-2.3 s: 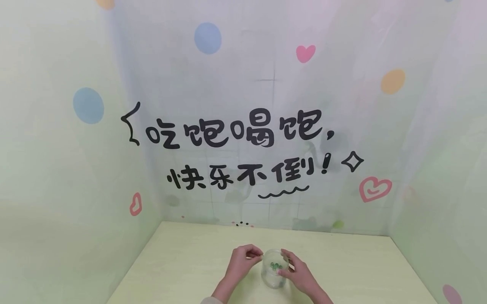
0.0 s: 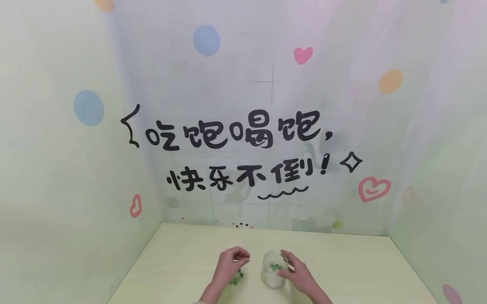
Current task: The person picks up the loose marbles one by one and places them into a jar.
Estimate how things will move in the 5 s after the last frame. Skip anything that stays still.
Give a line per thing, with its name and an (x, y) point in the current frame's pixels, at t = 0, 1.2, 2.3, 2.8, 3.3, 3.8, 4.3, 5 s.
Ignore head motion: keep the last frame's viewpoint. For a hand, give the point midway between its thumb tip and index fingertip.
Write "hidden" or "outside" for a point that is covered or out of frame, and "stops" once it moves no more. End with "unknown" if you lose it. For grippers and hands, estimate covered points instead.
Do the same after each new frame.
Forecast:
left hand: (243, 258) (229, 266) (225, 275) (224, 278) (224, 279) (224, 278) (224, 275) (228, 269)

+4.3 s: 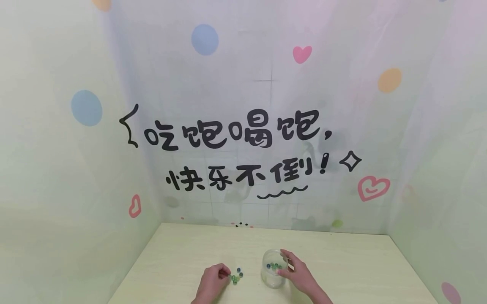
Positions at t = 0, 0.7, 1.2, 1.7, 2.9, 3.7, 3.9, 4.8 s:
green glass marble: (230, 275) (233, 271) (237, 267) (243, 264) (257, 260) (263, 261) (265, 261) hidden
left hand: (224, 275) (227, 269) (231, 266) (237, 264) (251, 260) (257, 260) (259, 260) (254, 260)

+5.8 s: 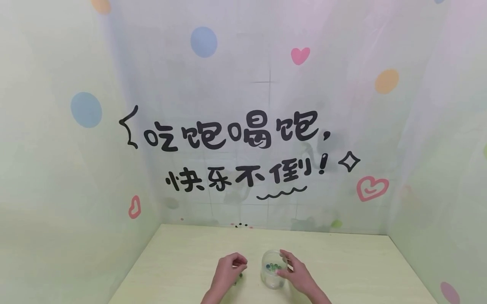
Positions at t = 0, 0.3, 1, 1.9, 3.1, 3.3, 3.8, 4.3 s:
left hand: (240, 264) (236, 266) (231, 268) (228, 273) stops

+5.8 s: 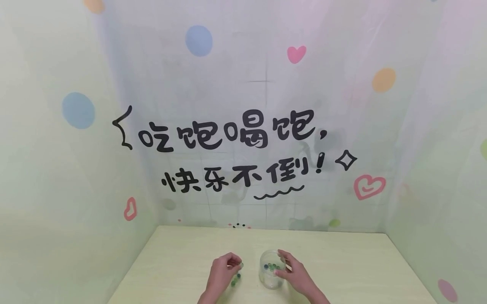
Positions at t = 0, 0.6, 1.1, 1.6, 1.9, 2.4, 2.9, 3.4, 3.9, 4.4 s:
pale green glass marble: (241, 264) (246, 262) (253, 261) (258, 260) (259, 259) (262, 259) (265, 259) (267, 259) hidden hidden
left hand: (235, 263) (240, 260) (246, 258) (251, 259) (252, 258) (255, 257) (258, 258) (260, 258) (258, 259) (250, 259)

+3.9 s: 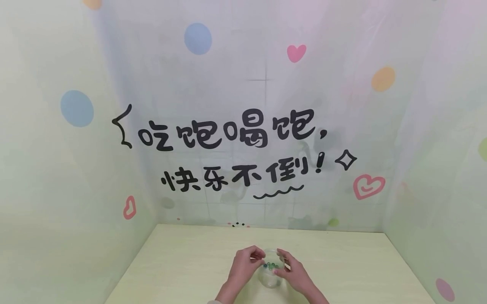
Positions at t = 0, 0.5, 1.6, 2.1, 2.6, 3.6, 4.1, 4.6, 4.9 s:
left hand: (257, 258) (249, 259) (233, 266) (230, 271) (228, 275) (226, 278) stops

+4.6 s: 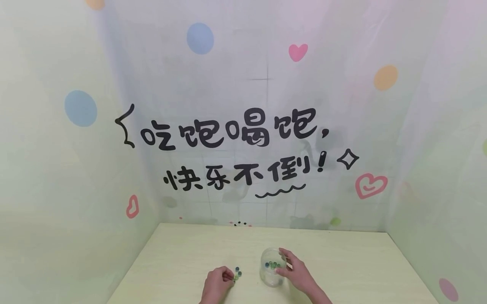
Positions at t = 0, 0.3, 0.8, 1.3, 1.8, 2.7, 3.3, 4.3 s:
green glass marble: (233, 280) (233, 280) (234, 275) (241, 267) (251, 262) (266, 260) hidden hidden
left hand: (227, 278) (226, 278) (228, 273) (235, 266) (245, 261) (260, 260) (243, 255) (230, 265)

